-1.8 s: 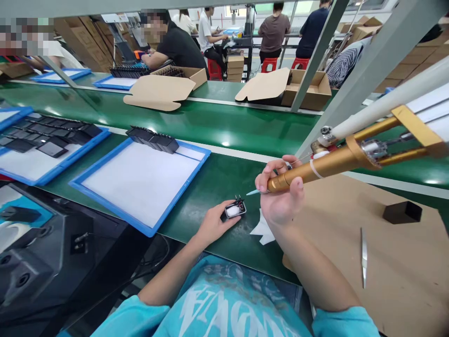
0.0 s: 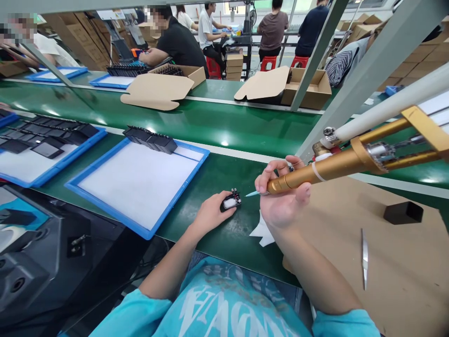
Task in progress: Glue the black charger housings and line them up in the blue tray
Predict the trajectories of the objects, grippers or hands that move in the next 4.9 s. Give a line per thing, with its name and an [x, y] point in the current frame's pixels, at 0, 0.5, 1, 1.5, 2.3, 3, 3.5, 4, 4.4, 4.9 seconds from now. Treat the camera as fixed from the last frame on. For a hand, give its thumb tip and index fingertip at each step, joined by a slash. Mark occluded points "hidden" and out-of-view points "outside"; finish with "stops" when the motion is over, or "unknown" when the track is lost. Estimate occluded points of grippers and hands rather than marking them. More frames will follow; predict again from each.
gold glue dispenser gun: [345, 161] [345, 158] [344, 160] [341, 159] [345, 156] [342, 156] [329, 165] [325, 163] [332, 160] [341, 162]
black charger housing: [230, 202] [230, 199] [237, 207] [229, 205] [232, 213] [173, 146] stops
black charger housing: hidden hidden hidden hidden hidden hidden hidden [242, 168] [224, 206] [226, 211]
left hand: [234, 209]/[235, 195] [239, 202]/[242, 194] [243, 208]/[241, 201] [228, 188]/[234, 192] [225, 193]/[233, 195] [182, 149]/[177, 135] unknown
right hand: [307, 181]/[288, 162] [305, 177]/[288, 161] [302, 176]/[287, 161] [301, 174]/[290, 159] [302, 170]/[292, 157] [299, 168]/[292, 155] [287, 179]/[279, 162] [288, 174]/[281, 160] [292, 173]/[285, 160] [292, 176]/[284, 163]

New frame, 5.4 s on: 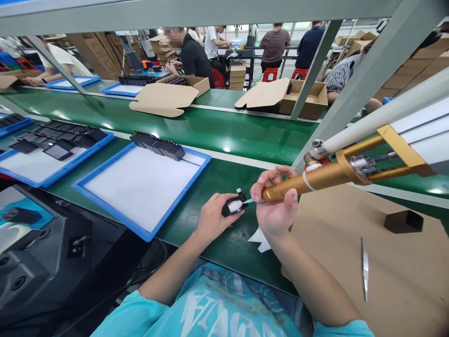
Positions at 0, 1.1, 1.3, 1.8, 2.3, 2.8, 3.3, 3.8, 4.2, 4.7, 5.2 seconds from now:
gold glue dispenser gun: [333, 172] [335, 171] [335, 171] [339, 169] [361, 163] [379, 149] stops
black charger housing: [234, 206] [243, 205] [247, 204] [240, 200] [231, 208] [236, 210] [253, 227] stops
left hand: [242, 210]/[237, 197] [248, 212]/[246, 196] [252, 212]/[249, 195] [246, 206]/[243, 193] [236, 214]/[238, 200] [240, 217]/[238, 203] [246, 244]/[245, 219] [252, 245]/[257, 231] stops
right hand: [292, 188]/[279, 172] [297, 191]/[281, 175] [295, 191]/[279, 182] [298, 189]/[284, 168] [304, 174]/[311, 162] [307, 204]/[340, 191] [269, 222]/[263, 215] [265, 229]/[254, 219] [258, 250]/[252, 219] [255, 245]/[251, 221] [255, 243]/[251, 223]

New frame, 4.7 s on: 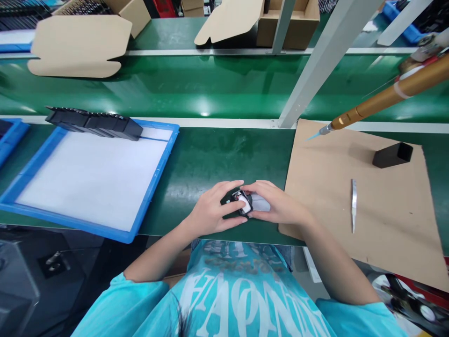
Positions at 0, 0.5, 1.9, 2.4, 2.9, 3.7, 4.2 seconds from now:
white wiping cloth: [260, 203] [260, 203] [260, 203] [260, 203] [261, 201] [248, 172] [244, 180]
left hand: [244, 217]/[245, 206] [246, 215]/[246, 204] [245, 220]/[244, 207] [219, 192]/[224, 193] [207, 197]/[209, 190] [219, 191]/[227, 187] [218, 197]/[226, 181]
right hand: [249, 215]/[241, 193] [249, 214]/[241, 195] [249, 214]/[241, 193] [248, 215]/[239, 192] [259, 196]/[253, 188] [254, 163]/[249, 161] [243, 172]/[238, 173]

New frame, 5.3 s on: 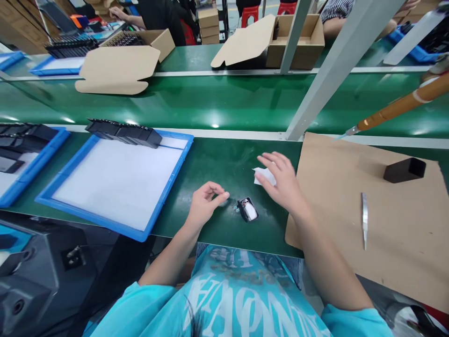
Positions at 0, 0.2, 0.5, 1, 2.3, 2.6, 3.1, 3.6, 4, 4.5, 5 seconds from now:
black charger housing: [248, 210] [249, 210] [230, 203] [229, 206] [232, 204] [232, 204] [232, 202] [212, 204] [230, 206] [232, 217] [230, 218]
left hand: [226, 191]/[221, 193] [212, 191]/[215, 197] [221, 203]/[225, 188] [229, 206]/[233, 200] [235, 206]/[227, 181] [233, 207]/[219, 179] [231, 206]/[220, 179] [208, 183]/[228, 176] [224, 191]/[231, 181] [224, 196]/[244, 195] [222, 198]/[245, 196]
right hand: [257, 180]/[254, 163] [254, 226]/[236, 194] [227, 217]/[226, 193] [227, 214]/[225, 201] [232, 208]/[226, 196] [226, 208]/[226, 200] [230, 204]/[229, 193] [240, 188]/[236, 186] [225, 217]/[231, 195] [250, 193]/[242, 185] [238, 225]/[233, 210]

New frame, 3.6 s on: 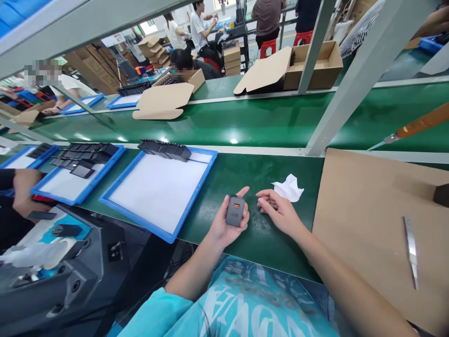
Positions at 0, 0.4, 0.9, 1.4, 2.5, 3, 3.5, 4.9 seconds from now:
black charger housing: [235, 212] [252, 215] [252, 227] [249, 228] [252, 226] [193, 162] [189, 149] [191, 153]
left hand: [231, 193]/[248, 188] [245, 202]/[251, 194] [246, 206]/[264, 207] [243, 208]/[265, 209] [249, 208]/[263, 203] [201, 164]/[191, 149] [194, 150]/[187, 138] [259, 150]/[259, 141]
right hand: [260, 200]/[256, 198] [246, 226]/[252, 205] [270, 205]/[262, 197] [259, 233]/[254, 218] [259, 218]/[253, 214] [254, 215]/[247, 215] [253, 212]/[246, 211] [223, 244]/[214, 236]

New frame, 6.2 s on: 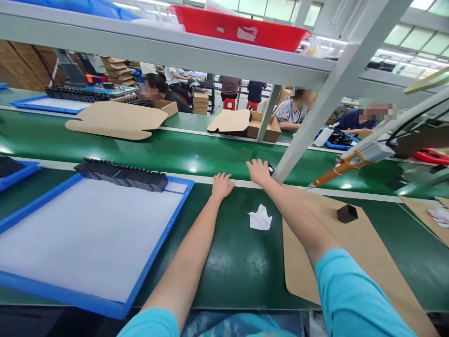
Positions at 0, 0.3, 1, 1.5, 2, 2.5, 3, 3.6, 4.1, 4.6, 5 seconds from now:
gold glue dispenser gun: [345, 166] [345, 166] [345, 166] [345, 166] [333, 168] [326, 191] [327, 195] [327, 195] [328, 199] [330, 199] [328, 195]
black charger housing: [270, 169] [261, 171] [234, 228] [235, 227] [230, 245] [229, 243] [233, 235] [233, 235] [243, 235] [246, 233] [228, 241]
left hand: [233, 183]/[230, 175] [232, 183]/[230, 175] [230, 162]/[232, 155] [242, 238]/[238, 208] [227, 259]/[224, 226] [235, 250]/[229, 236] [241, 240]/[234, 227] [240, 241]/[232, 227] [252, 241]/[243, 226] [256, 240]/[245, 227] [233, 247]/[229, 235]
right hand: [250, 173]/[248, 165] [256, 170]/[261, 166] [265, 222]/[261, 203] [328, 190]/[340, 177] [313, 186]/[321, 178] [290, 194]/[293, 184] [311, 207]/[288, 194] [312, 204]/[289, 194] [317, 213]/[290, 196] [314, 212]/[289, 195] [315, 210]/[290, 190]

